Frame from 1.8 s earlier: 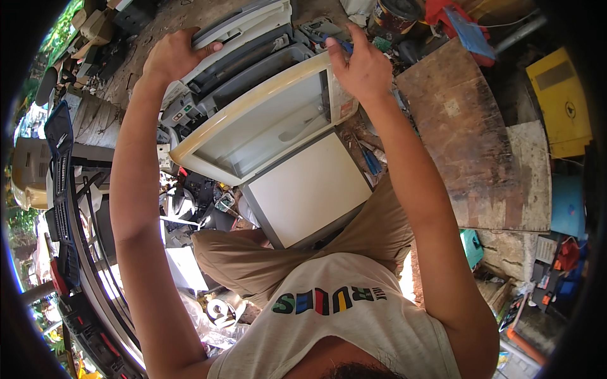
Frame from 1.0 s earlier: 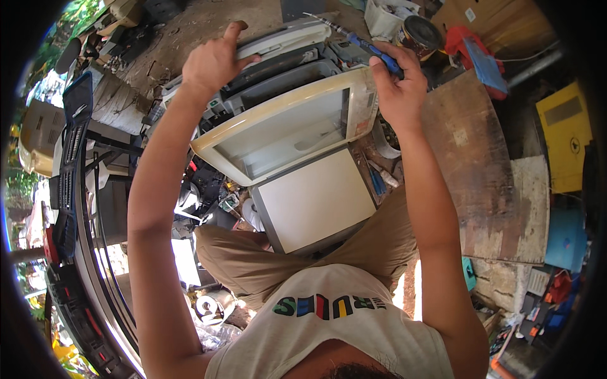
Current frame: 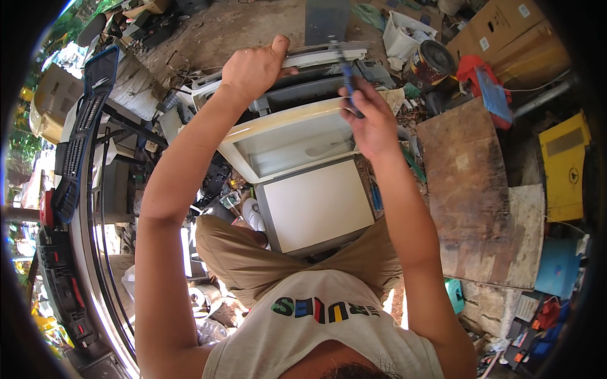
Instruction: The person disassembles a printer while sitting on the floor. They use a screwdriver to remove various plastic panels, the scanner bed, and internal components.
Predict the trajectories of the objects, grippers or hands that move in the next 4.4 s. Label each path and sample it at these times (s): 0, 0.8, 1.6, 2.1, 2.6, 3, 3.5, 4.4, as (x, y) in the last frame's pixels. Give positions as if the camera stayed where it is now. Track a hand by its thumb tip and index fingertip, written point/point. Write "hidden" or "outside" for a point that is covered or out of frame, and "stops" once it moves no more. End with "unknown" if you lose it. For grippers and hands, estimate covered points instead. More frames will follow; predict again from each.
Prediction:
blue and black screwdriver: (347, 78) (331, 35) (326, 49) (324, 51) (350, 90) (340, 86) (334, 85) (375, 119)
left hand: (295, 70)/(276, 46) (296, 76)/(279, 47) (297, 78)/(292, 53) (289, 71)/(292, 59) (281, 67)/(291, 60) (278, 68)/(292, 62) (276, 70)/(290, 65) (289, 69)/(284, 46)
right hand: (356, 88)/(348, 75) (316, 44)/(317, 44) (311, 60)/(306, 63) (307, 64)/(304, 68) (351, 99)/(349, 81) (344, 93)/(342, 76) (341, 87)/(333, 78) (381, 122)/(374, 114)

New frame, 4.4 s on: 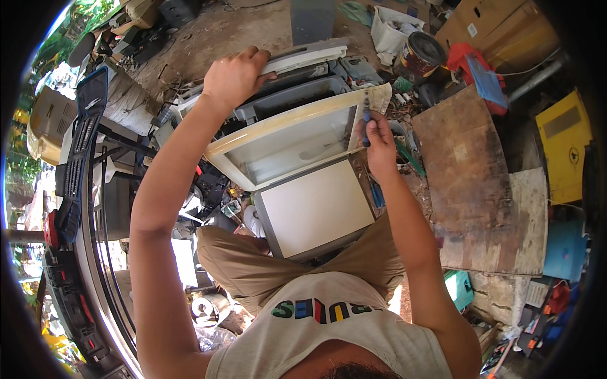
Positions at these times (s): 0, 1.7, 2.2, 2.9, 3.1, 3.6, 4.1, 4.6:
beige and grey printer-scanner: (289, 135) (298, 158) (305, 170) (299, 168) (296, 169) (284, 169) (275, 168) (273, 164)
blue and black screwdriver: (366, 117) (283, 141) (283, 139) (290, 132) (293, 130) (297, 134) (260, 160) (252, 160)
left hand: (274, 75)/(268, 52) (245, 115)/(226, 71) (219, 159)/(212, 137) (227, 179)/(212, 140) (231, 182)/(214, 141) (211, 175)/(213, 137) stops
right hand: (372, 120)/(365, 112) (289, 150)/(292, 136) (292, 150)/(295, 134) (290, 142)/(294, 126) (292, 142)/(293, 124) (288, 151)/(292, 126) (268, 167)/(269, 154) (260, 167)/(259, 155)

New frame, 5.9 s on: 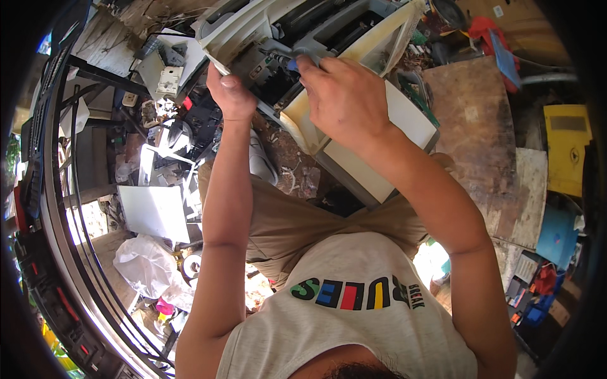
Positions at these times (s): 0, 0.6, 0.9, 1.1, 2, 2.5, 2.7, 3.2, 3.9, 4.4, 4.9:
blue and black screwdriver: (289, 63) (299, 64) (306, 69) (311, 73) (309, 67) (312, 68) (303, 65) (311, 65) (351, 64) (322, 73) (315, 67)
left hand: (222, 82)/(232, 44) (233, 82)/(232, 43) (232, 84)/(232, 43) (232, 83)/(233, 41) (234, 84)/(232, 41) stops
right hand: (308, 78)/(310, 71) (325, 74)/(333, 75) (316, 82)/(328, 72) (322, 87)/(330, 75) (317, 78)/(326, 48) (323, 79)/(327, 53) (322, 81)/(323, 55) (323, 75)/(330, 51) (369, 79)/(366, 62) (339, 84)/(338, 68) (335, 78)/(332, 61)

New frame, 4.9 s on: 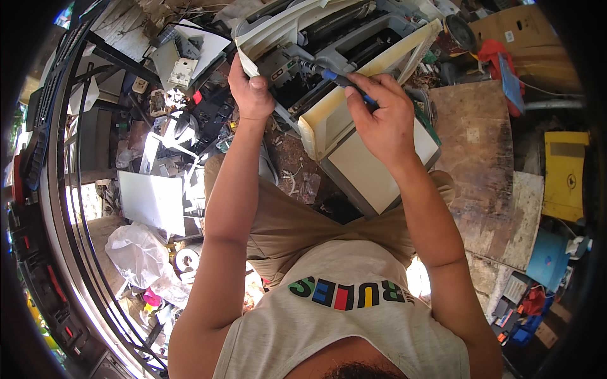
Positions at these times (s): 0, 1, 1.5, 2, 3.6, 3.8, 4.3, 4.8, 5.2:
beige and grey printer-scanner: (334, 85) (337, 86) (350, 88) (347, 93) (343, 88) (336, 92) (341, 94) (346, 90) (349, 90)
blue and black screwdriver: (334, 77) (364, 76) (333, 59) (318, 62) hidden hidden hidden hidden hidden
left hand: (259, 83)/(257, 43) (262, 84)/(257, 41) (264, 83)/(257, 46) (293, 72)/(269, 47) (299, 67)/(272, 42) (298, 62)/(271, 40) (274, 73)/(266, 47) (261, 84)/(249, 45) (256, 75)/(250, 40)
right hand: (352, 90)/(351, 73) (376, 92)/(380, 71) (332, 66)/(316, 54) (319, 59)/(304, 51) (218, 87)/(177, 50) (328, 81)/(322, 49) (328, 65)/(328, 41) (316, 69)/(313, 50) (331, 72)/(327, 55)

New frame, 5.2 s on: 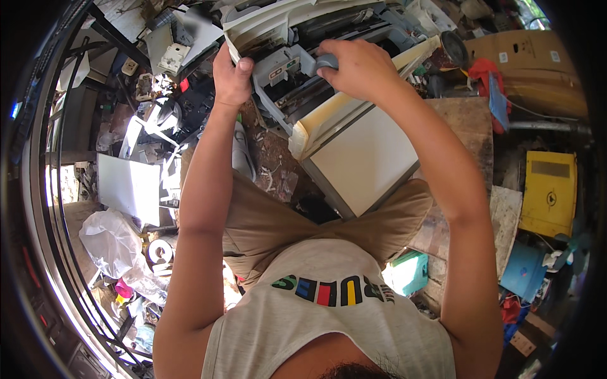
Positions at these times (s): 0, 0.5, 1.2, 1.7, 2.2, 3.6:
beige and grey printer-scanner: (340, 90) (335, 102) (326, 108) (349, 93) (348, 84) (338, 82)
left hand: (251, 64)/(249, 30) (292, 57)/(267, 31) (305, 59)/(273, 31) (268, 62)/(247, 41) (329, 16)/outside (318, 15)/outside
right hand: (324, 71)/(323, 54) (338, 70)/(340, 50) (319, 71)/(332, 50) (307, 71)/(316, 63) (289, 72)/(298, 54) (300, 68)/(313, 57)

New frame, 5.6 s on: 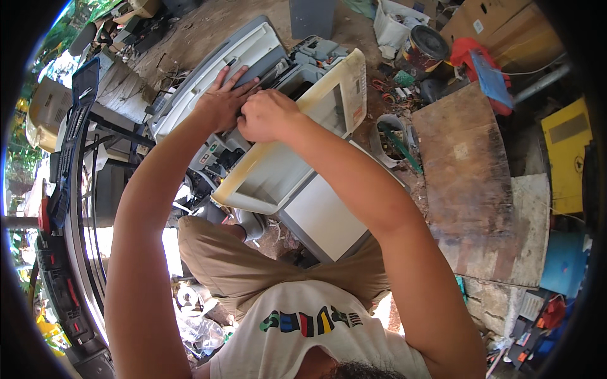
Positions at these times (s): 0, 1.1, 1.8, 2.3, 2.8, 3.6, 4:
beige and grey printer-scanner: (275, 137) (283, 133) (261, 103) (280, 73) (289, 76) (325, 79) (319, 75)
left hand: (240, 116)/(258, 90) (284, 141)/(271, 116) (255, 117)/(232, 102) (291, 127)/(268, 120) (286, 150)/(262, 140) (266, 12)/(251, 12) (274, 10)/(261, 11)
right hand: (243, 120)/(256, 116) (364, 96)/(372, 75) (337, 29)/(337, 23) (340, 17)/outside (335, 76)/(328, 38) (217, 104)/(226, 68) (223, 110)/(229, 74)

